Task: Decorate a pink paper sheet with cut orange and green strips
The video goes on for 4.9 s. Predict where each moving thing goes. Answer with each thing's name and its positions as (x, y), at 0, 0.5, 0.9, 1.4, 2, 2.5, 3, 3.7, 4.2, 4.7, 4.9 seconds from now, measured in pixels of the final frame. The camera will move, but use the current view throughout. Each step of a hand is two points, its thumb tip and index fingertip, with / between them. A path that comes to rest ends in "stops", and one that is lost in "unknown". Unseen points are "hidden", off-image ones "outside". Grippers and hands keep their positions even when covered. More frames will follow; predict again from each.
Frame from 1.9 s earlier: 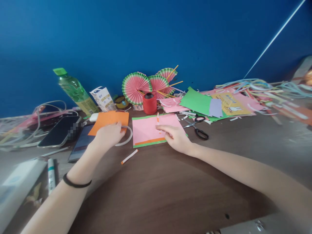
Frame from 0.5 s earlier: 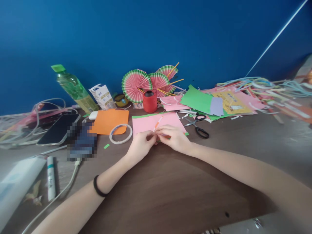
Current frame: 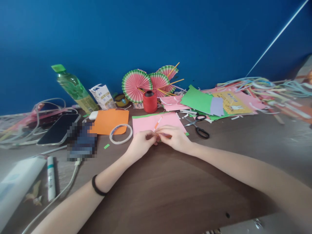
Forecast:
long orange paper strip: (157, 125) (155, 125) (155, 126) (157, 128) (158, 131) (155, 130) (156, 131) (157, 132) (157, 130) (157, 132) (158, 133)
white tape backing piece: hidden (166, 115) (183, 109) hidden hidden hidden hidden hidden hidden hidden hidden
white tape backing piece: hidden hidden hidden hidden hidden hidden hidden (158, 132) (161, 124) (181, 112) (181, 113)
left hand: (157, 137)/(160, 140) (156, 136)/(158, 138) (156, 133)/(156, 136) (159, 134)/(159, 137) (155, 138)/(159, 142) (155, 130)/(158, 137) (155, 134)/(158, 142) (156, 136)/(160, 142) stops
right hand: (159, 135)/(155, 137) (172, 115)/(168, 116) (187, 106)/(184, 108) (169, 127)/(155, 119) (168, 128)/(156, 120) (165, 128)/(152, 121) (160, 131)/(154, 131) (160, 133)/(154, 135) (164, 124)/(161, 125) (183, 108)/(183, 112) (186, 111)/(182, 112)

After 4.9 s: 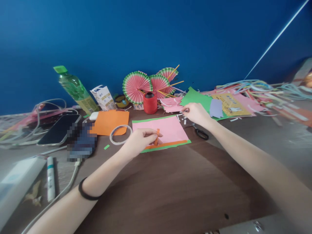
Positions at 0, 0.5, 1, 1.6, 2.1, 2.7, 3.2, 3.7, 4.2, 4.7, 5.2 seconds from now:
pink paper sheet with green edges: (160, 133) (160, 133) (160, 133) (160, 133) (160, 133) (160, 133) (160, 133) (160, 133) (160, 133) (160, 133) (163, 141)
long orange paper strip: (158, 134) (159, 136) (164, 131) (155, 138) (155, 145) (155, 145) (154, 141) (149, 130) (151, 127) (153, 133) (156, 148)
white tape backing piece: hidden hidden (160, 114) (158, 122) hidden hidden (166, 119) (185, 109) hidden hidden hidden
left hand: (158, 136)/(162, 138) (160, 137)/(164, 138) (164, 149)/(169, 145) (159, 133)/(164, 134) (158, 139)/(164, 143) (158, 140)/(164, 146) (157, 137)/(163, 137) (151, 132)/(156, 132) (149, 130)/(156, 129) (149, 137)/(152, 135) (145, 150)/(145, 152)
right hand: (185, 112)/(182, 113) (169, 130)/(156, 123) (166, 123)/(159, 122) (162, 128)/(156, 127) (160, 132)/(157, 134) (162, 133)/(161, 136) (169, 119)/(167, 121) (190, 109)/(186, 110) (169, 111)/(168, 122) (161, 132)/(162, 133) (170, 139)/(170, 139)

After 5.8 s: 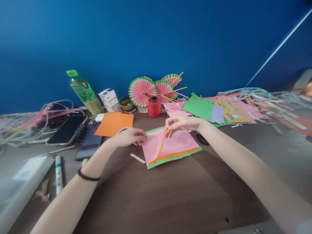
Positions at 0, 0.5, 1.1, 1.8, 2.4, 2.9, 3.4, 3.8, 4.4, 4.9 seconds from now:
long orange paper strip: (161, 146) (164, 151) (176, 159) (171, 198) (156, 127) (156, 132) (157, 131) (157, 130) (158, 131) (159, 132)
left hand: (146, 139)/(147, 141) (155, 153)/(162, 151) (155, 158)/(164, 150) (158, 158)/(164, 150) (147, 133)/(147, 135) (142, 137)/(145, 135) (142, 135)/(144, 135) (145, 132)/(144, 133) (146, 134)/(146, 135) (146, 134)/(146, 136)
right hand: (169, 131)/(170, 130) (173, 141)/(174, 139) (181, 158)/(183, 156) (184, 172)/(185, 172) (166, 121)/(167, 121) (164, 128)/(168, 128) (164, 128)/(171, 128) (164, 126)/(171, 127) (166, 127)/(172, 127) (167, 129)/(172, 128)

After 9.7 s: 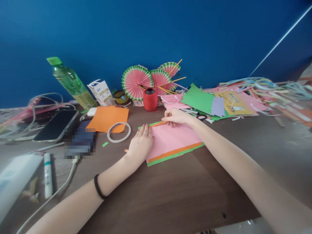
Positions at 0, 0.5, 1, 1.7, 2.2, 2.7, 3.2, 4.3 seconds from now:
short orange paper strip: (126, 151) (126, 151) (126, 151) (126, 151) (126, 151) (126, 151) (126, 151) (134, 154)
left hand: (150, 136)/(150, 127) (151, 137)/(150, 130) (155, 138)/(154, 126) (159, 139)/(156, 126) (159, 139)/(156, 126) (160, 139)/(156, 126) (150, 140)/(152, 129) (129, 153)/(129, 152)
right hand: (161, 122)/(168, 121) (162, 122)/(168, 121) (163, 122)/(169, 121) (163, 122)/(169, 121) (164, 122)/(171, 121) (171, 121)/(178, 121) stops

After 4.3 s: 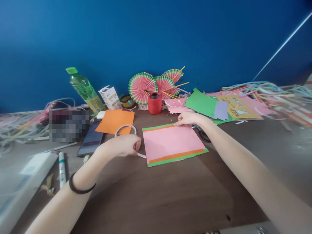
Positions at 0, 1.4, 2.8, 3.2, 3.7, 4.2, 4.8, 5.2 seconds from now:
pink paper sheet with green edges: (173, 143) (165, 144) stops
short orange paper strip: (139, 154) (150, 139) (150, 128) (151, 128) (151, 128) (152, 129) (146, 122) (154, 125)
left hand: (136, 153)/(136, 152) (155, 134)/(154, 139) (152, 129)/(152, 132) (152, 130)/(153, 132) (152, 131)/(152, 134) (152, 131)/(152, 134) (145, 126)/(147, 129) (148, 130)/(151, 131)
right hand: (174, 126)/(182, 126) (152, 130)/(154, 132) (153, 126)/(150, 129) (153, 126)/(151, 129) (154, 128)/(152, 131) (157, 123)/(155, 124) (204, 103)/(200, 104) (162, 113)/(165, 123)

